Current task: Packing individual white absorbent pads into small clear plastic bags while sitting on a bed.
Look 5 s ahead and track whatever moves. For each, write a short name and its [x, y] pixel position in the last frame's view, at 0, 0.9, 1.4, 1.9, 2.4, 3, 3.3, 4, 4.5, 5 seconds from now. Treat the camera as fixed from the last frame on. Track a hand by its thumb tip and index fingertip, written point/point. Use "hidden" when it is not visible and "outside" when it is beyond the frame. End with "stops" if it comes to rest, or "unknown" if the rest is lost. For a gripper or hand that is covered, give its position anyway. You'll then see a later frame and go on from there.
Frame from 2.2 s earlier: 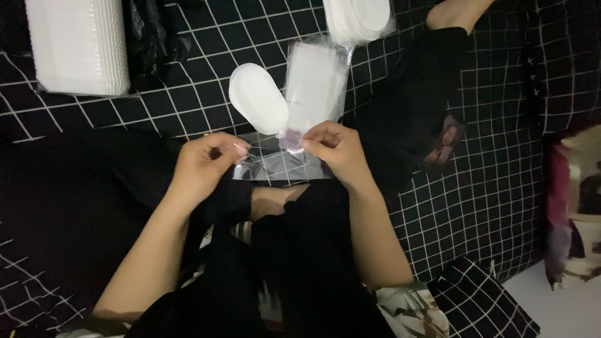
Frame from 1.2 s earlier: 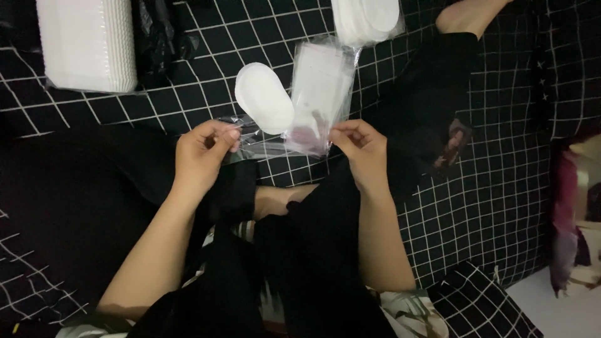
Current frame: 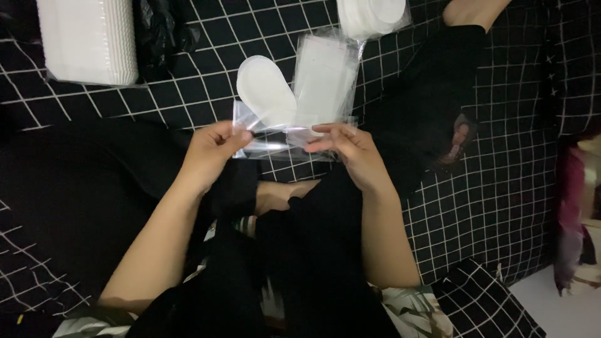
left hand: [249, 137]/[250, 133] [238, 127]/[239, 119] [240, 124]/[239, 128] [248, 131]/[245, 134] [247, 131]/[248, 128] [249, 129]/[254, 131] [245, 123]/[247, 128] [295, 175]/[305, 112] [285, 161]/[288, 114] [280, 152]/[277, 111]
right hand: [330, 129]/[312, 143] [334, 125]/[313, 123] [336, 124]/[313, 131] [331, 129]/[307, 146] [331, 138]/[310, 139] [328, 134]/[309, 121] [336, 127]/[310, 140] [332, 130]/[306, 153] [327, 130]/[307, 131] [375, 110]/[342, 107]

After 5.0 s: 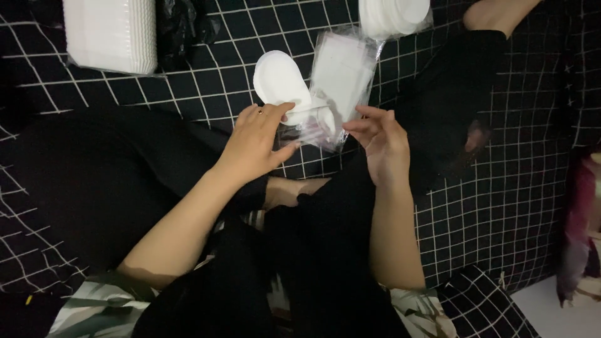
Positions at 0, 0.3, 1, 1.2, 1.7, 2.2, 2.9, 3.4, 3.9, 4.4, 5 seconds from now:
small clear plastic bag: [299, 126] [297, 127] [307, 142] [307, 145] [312, 144] [304, 126] [232, 78] [235, 75] [237, 77] [239, 77] [263, 88]
white oval pad: [282, 84] [282, 84] [282, 84] [282, 84] [282, 84] [282, 84] [282, 84] [282, 84] [281, 87] [290, 85] [360, 81]
left hand: [294, 148]/[293, 106] [298, 145]/[293, 103] [300, 154]/[306, 116] [303, 160]/[312, 123] [299, 156]/[307, 122] [289, 144]/[291, 110] [235, 104]/[218, 62] [235, 102]/[220, 62] [236, 103]/[221, 64] [235, 104]/[222, 65] [253, 117]/[248, 78]
right hand: [393, 111]/[358, 105] [395, 112]/[360, 106] [321, 155]/[321, 130] [321, 155]/[323, 143] [330, 137]/[334, 137] [349, 116]/[346, 117] [284, 110]/[292, 89] [272, 112]/[286, 90] [282, 108]/[290, 91] [295, 98]/[301, 87] [368, 96]/[375, 91]

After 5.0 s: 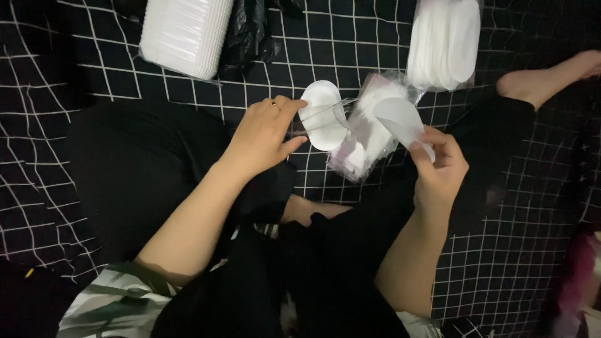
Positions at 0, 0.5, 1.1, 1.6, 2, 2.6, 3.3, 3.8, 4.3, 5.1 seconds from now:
small clear plastic bag: [315, 116] [319, 126] [323, 138] [319, 149] [320, 137] [319, 147] [318, 138] [314, 144] [309, 148] [308, 147]
white oval pad: [404, 127] [381, 137] [354, 148] [337, 155] [340, 139] [333, 150] [338, 141] [325, 146] [313, 149] [308, 147]
left hand: [299, 141]/[304, 105] [299, 142]/[306, 108] [297, 147]/[307, 116] [303, 155]/[313, 132] [300, 149]/[307, 126] [305, 155]/[311, 130] [305, 156]/[311, 119] [307, 128]/[309, 127] [309, 128]/[310, 131] [308, 127]/[310, 132]
right hand: [411, 143]/[418, 140] [394, 155]/[397, 152] [367, 163]/[367, 158] [337, 161]/[335, 156] [353, 157]/[362, 149] [336, 159]/[338, 157] [353, 162]/[354, 159] [343, 158]/[343, 160] [334, 168]/[332, 167] [336, 153]/[332, 147]

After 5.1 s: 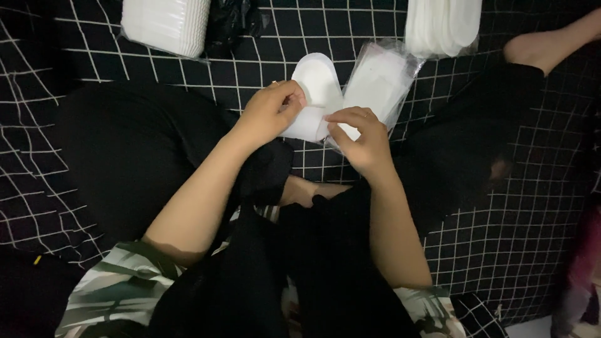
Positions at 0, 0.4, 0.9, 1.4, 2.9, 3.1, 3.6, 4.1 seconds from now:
small clear plastic bag: [300, 123] [298, 126] [292, 103] [292, 102] [340, 116] [354, 124] [358, 132] [362, 134]
white oval pad: [302, 123] [298, 126] [290, 103] [289, 102] [343, 116] [357, 126] [359, 132] [362, 134]
left hand: [300, 101]/[303, 107] [300, 102]/[303, 108] [273, 69]/[268, 47] [237, 68]/[231, 50] [321, 110]/[326, 101] [333, 120]/[335, 111] [335, 126]/[338, 124] [352, 136]/[349, 128]
right hand: [330, 128]/[326, 122] [326, 131]/[315, 123] [329, 116]/[328, 102] [332, 99]/[329, 92] [359, 137]/[380, 98] [370, 142]/[390, 112] [382, 149]/[395, 120] [384, 146]/[403, 134]

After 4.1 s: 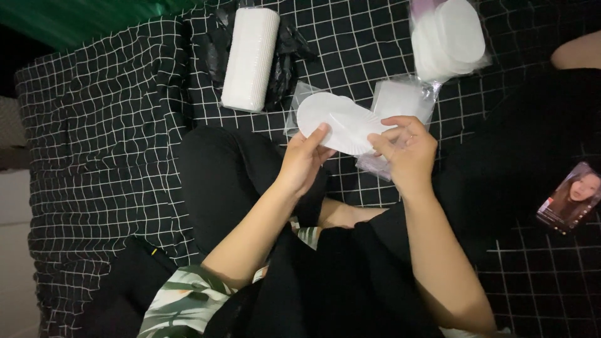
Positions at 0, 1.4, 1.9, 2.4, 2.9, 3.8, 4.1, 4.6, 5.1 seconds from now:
small clear plastic bag: [342, 125] [337, 130] [341, 123] [337, 106] [323, 81] [349, 95] [326, 101] [337, 111] [483, 30]
white oval pad: [342, 125] [335, 129] [337, 122] [334, 105] [318, 82] [346, 105] [326, 109] [337, 117] [483, 33]
left hand: [326, 121]/[333, 123] [332, 124]/[338, 126] [313, 96]/[320, 96] [304, 90]/[308, 78] [288, 73]/[290, 61] [336, 117]/[338, 106] [317, 102]/[317, 105] [325, 111]/[326, 115] [319, 102]/[326, 95]
right hand: [367, 135]/[382, 124] [357, 143]/[377, 123] [354, 129]/[371, 119] [356, 111]/[369, 104] [403, 63]/[390, 65] [333, 120]/[340, 109] [328, 112]/[326, 114] [345, 107]/[353, 99] [483, 39]/[504, 22]

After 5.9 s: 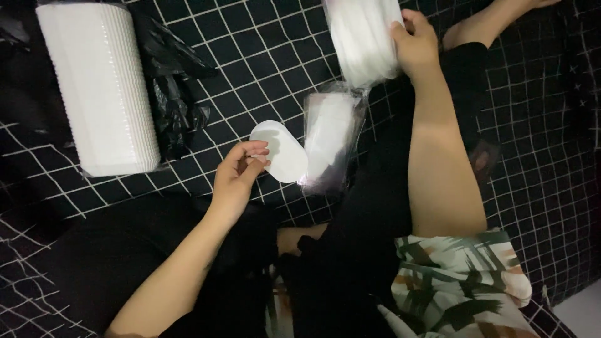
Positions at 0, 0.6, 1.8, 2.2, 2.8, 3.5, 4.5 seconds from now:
stack of bagged white pads: [364, 36] [353, 30] outside [210, 43] [202, 39] [199, 42] [180, 49]
left hand: [262, 159]/[267, 147] [266, 162]/[271, 151] [257, 155]/[263, 142] [219, 135]/[227, 123] [216, 129]/[223, 117] [227, 127]/[200, 98] [208, 116]/[171, 89]
right hand: [397, 24]/[402, 10] [359, 41]/[377, 24] [289, 24]/[295, 3] [216, 55]/[234, 38] [224, 0]/outside [200, 46]/[239, 33] outside/[209, 9]

